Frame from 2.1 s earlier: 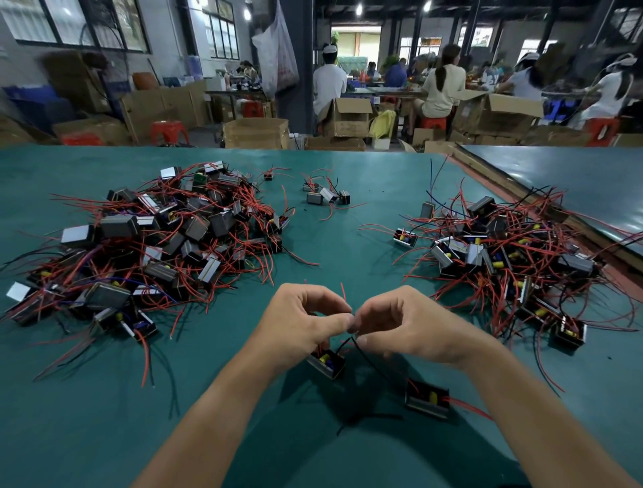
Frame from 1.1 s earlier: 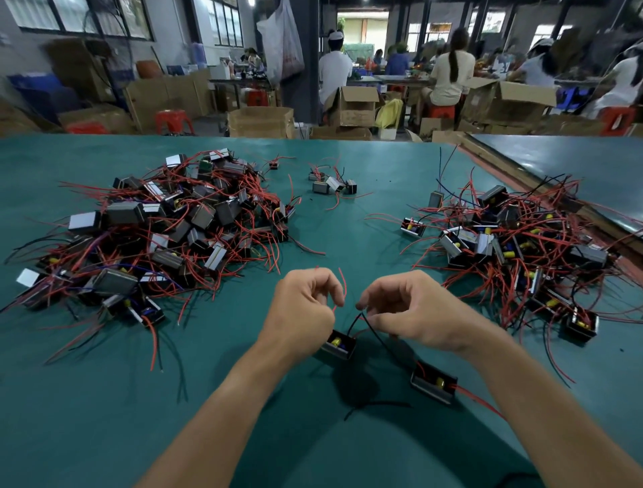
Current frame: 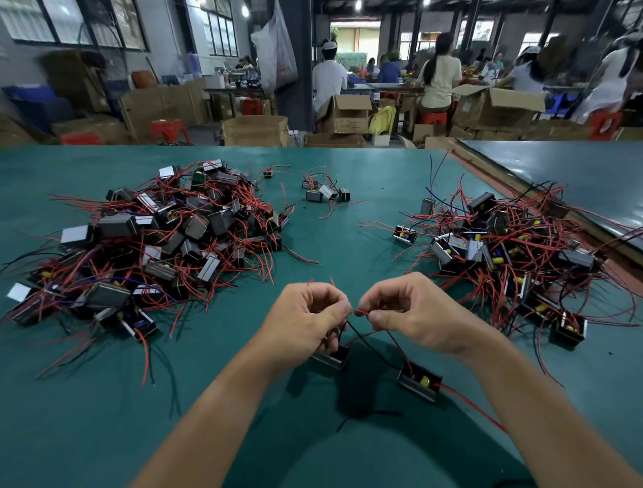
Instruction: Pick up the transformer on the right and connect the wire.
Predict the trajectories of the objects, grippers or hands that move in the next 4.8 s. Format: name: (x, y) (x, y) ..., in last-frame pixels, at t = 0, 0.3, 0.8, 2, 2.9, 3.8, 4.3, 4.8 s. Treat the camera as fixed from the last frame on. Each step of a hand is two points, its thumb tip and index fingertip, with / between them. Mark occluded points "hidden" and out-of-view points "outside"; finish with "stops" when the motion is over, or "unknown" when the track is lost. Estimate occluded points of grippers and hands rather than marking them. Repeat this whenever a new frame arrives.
black transformer with red and black wires: (332, 356) (335, 355) (337, 355) (337, 377) hidden (319, 365) (330, 365) (331, 368)
left hand: (346, 304)/(345, 315) (337, 310)/(335, 317) (332, 312)/(333, 321) (360, 335)/(362, 334) (320, 308)/(333, 296) (342, 308)/(351, 301) (356, 310)/(368, 318) (356, 310)/(370, 319)
right hand: (365, 317)/(358, 317) (358, 324)/(352, 322) (348, 322)/(348, 328) (358, 303)/(364, 314) (359, 317)/(361, 323) (369, 306)/(365, 308) (365, 302)/(369, 309) (362, 303)/(366, 307)

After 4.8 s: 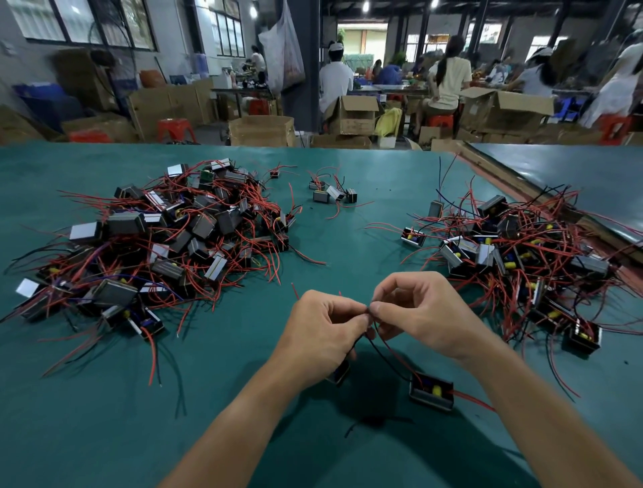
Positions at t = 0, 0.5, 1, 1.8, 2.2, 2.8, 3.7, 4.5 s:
black transformer with red and black wires: (431, 392) (435, 393) (442, 400) (448, 408) (448, 408) (445, 406) (440, 385) (439, 391)
left hand: (365, 313)/(380, 322) (377, 323)/(382, 320) (386, 330)/(382, 337) (381, 344)/(379, 345) (379, 337)/(375, 341) (372, 329)/(373, 338) (376, 315)/(374, 323) (375, 317)/(377, 323)
right hand: (371, 306)/(375, 311) (370, 311)/(375, 310) (372, 324)/(372, 324) (377, 330)/(372, 325) (372, 323)/(378, 329) (372, 318)/(377, 325) (370, 306)/(382, 322) (366, 308)/(373, 320)

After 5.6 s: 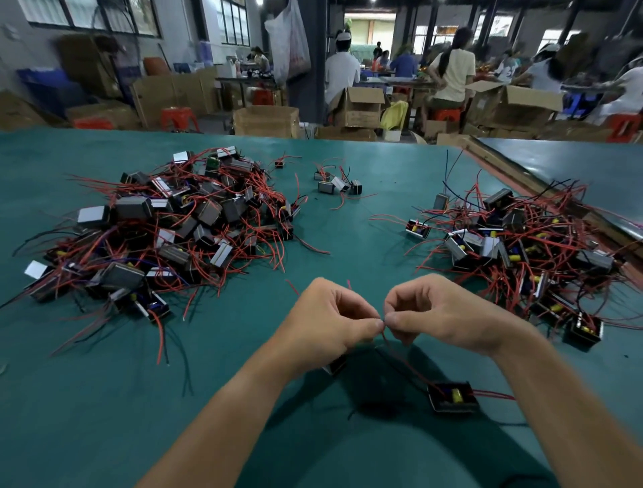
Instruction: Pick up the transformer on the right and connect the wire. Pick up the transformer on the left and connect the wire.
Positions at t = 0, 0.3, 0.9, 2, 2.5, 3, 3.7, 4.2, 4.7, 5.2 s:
black transformer with red and black wires: (452, 397) (451, 384) (452, 390) (447, 370) (438, 365) (428, 362) hidden hidden hidden hidden
transformer with ribbed silver side: (221, 255) (221, 255) (221, 255) (221, 255) (221, 255) (221, 255) (221, 255) (221, 255) (246, 255) (265, 256)
left hand: (381, 325)/(382, 332) (374, 313)/(378, 322) (379, 313)/(380, 319) (376, 307)/(378, 311) (368, 298)/(369, 303) (362, 291)/(363, 299) (344, 273)/(346, 253) (229, 269)/(178, 242) (225, 281)/(227, 267) (258, 269)/(264, 265)
right hand: (380, 320)/(389, 327) (378, 310)/(385, 317) (373, 309)/(380, 312) (380, 295)/(387, 310) (368, 299)/(377, 315) (365, 311)/(380, 324) (512, 230)/(535, 210) (398, 283)/(391, 269) (384, 295)/(379, 302) (375, 301)/(372, 312)

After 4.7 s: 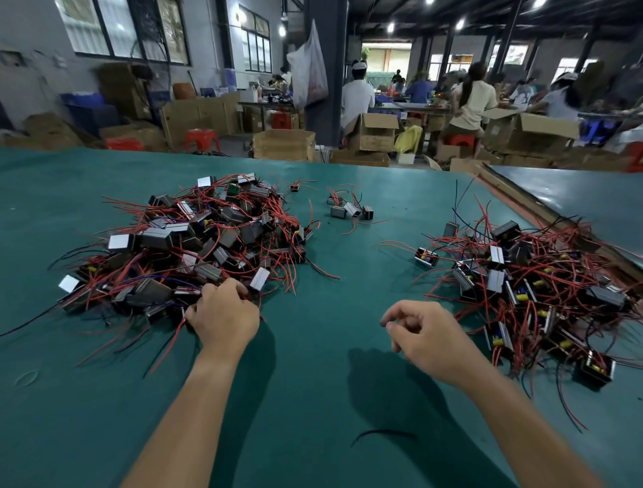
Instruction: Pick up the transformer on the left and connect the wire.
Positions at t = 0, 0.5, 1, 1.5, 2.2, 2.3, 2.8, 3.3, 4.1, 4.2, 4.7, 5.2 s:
black transformer with yellow core and red wires: hidden hidden hidden hidden (344, 362) (341, 369) (342, 390) (387, 327) (379, 350) (378, 357) (342, 358) (347, 356)
black transformer with yellow core and red wires: hidden hidden hidden hidden (364, 382) (360, 380) (371, 379) (411, 331) (404, 352) (404, 351) (388, 361) (388, 361)
black transformer with dark open face: hidden hidden (263, 302) (240, 302) stops
transformer with ribbed silver side: (259, 279) (277, 281) (340, 282) hidden hidden hidden hidden hidden (268, 313) stops
transformer with flat grey face: hidden hidden (360, 317) (364, 315) (361, 311) (362, 311) (361, 312) (354, 317) (287, 300) stops
left hand: (238, 303)/(241, 289) (270, 292)/(276, 288) (345, 314)/(348, 324) (360, 334)/(344, 345) (345, 320)/(358, 315) (340, 316)/(360, 313) (350, 322)/(370, 299) (361, 322)/(360, 311) (379, 347)/(387, 318) (379, 353)/(390, 329) (348, 315)/(354, 301) (343, 312)/(348, 303)
right hand: (390, 325)/(384, 331) (381, 330)/(378, 340) (377, 326)/(377, 328) (376, 344)/(364, 311) (343, 379)/(354, 354) (339, 395)/(348, 356) (356, 400)/(360, 377) (387, 339)/(387, 323) (386, 348)/(396, 344) (390, 343)/(391, 336) (391, 320)/(408, 346) (395, 327)/(398, 334)

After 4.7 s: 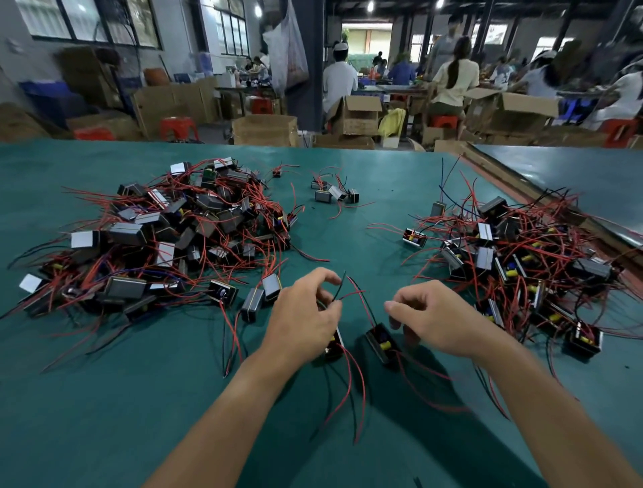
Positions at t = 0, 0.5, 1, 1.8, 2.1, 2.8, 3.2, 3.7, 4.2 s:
black transformer with yellow core and red wires: (333, 344) (338, 342) (327, 344) (333, 361) (334, 361) (332, 358) (332, 360) (318, 375) (316, 377)
black transformer with yellow core and red wires: (383, 344) (383, 344) (383, 344) (393, 375) (395, 374) (401, 373) (397, 376) (406, 399) (399, 394)
left hand: (337, 299)/(343, 285) (331, 297)/(337, 287) (321, 292)/(339, 282) (341, 302)/(336, 300) (341, 296)/(342, 297) (344, 300)/(348, 299) (345, 297)/(348, 299) (362, 311)/(368, 314) (365, 333)/(356, 306)
right hand: (382, 303)/(400, 328) (386, 309)/(389, 316) (390, 318)/(390, 321) (358, 334)/(361, 327) (368, 324)/(377, 331) (381, 308)/(373, 301) (380, 296)/(376, 298) (369, 311)/(366, 313) (372, 318)/(368, 311)

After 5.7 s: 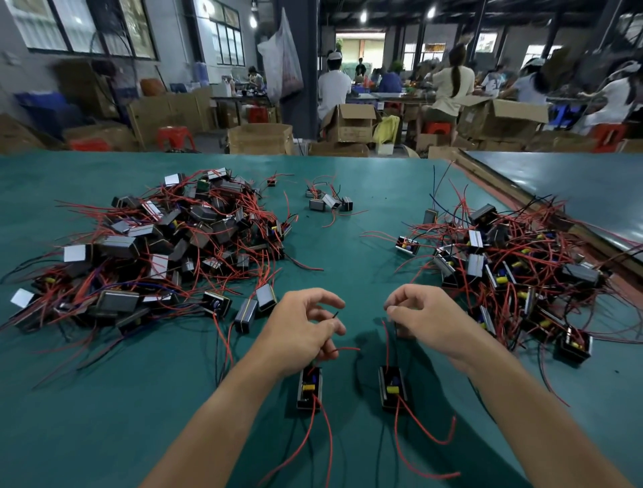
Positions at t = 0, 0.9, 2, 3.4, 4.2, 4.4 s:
black transformer with yellow core and red wires: (392, 387) (393, 405) (392, 410) (355, 410) (349, 413) (345, 407)
left hand: (330, 320)/(342, 307) (353, 324)/(355, 319) (381, 336)/(363, 325) (364, 325)/(366, 331) (364, 328)/(365, 337) (364, 322)/(366, 331)
right hand: (389, 310)/(388, 315) (363, 323)/(360, 308) (365, 319)/(368, 319) (365, 318)/(360, 319) (368, 326)/(373, 339) (373, 323)/(369, 325)

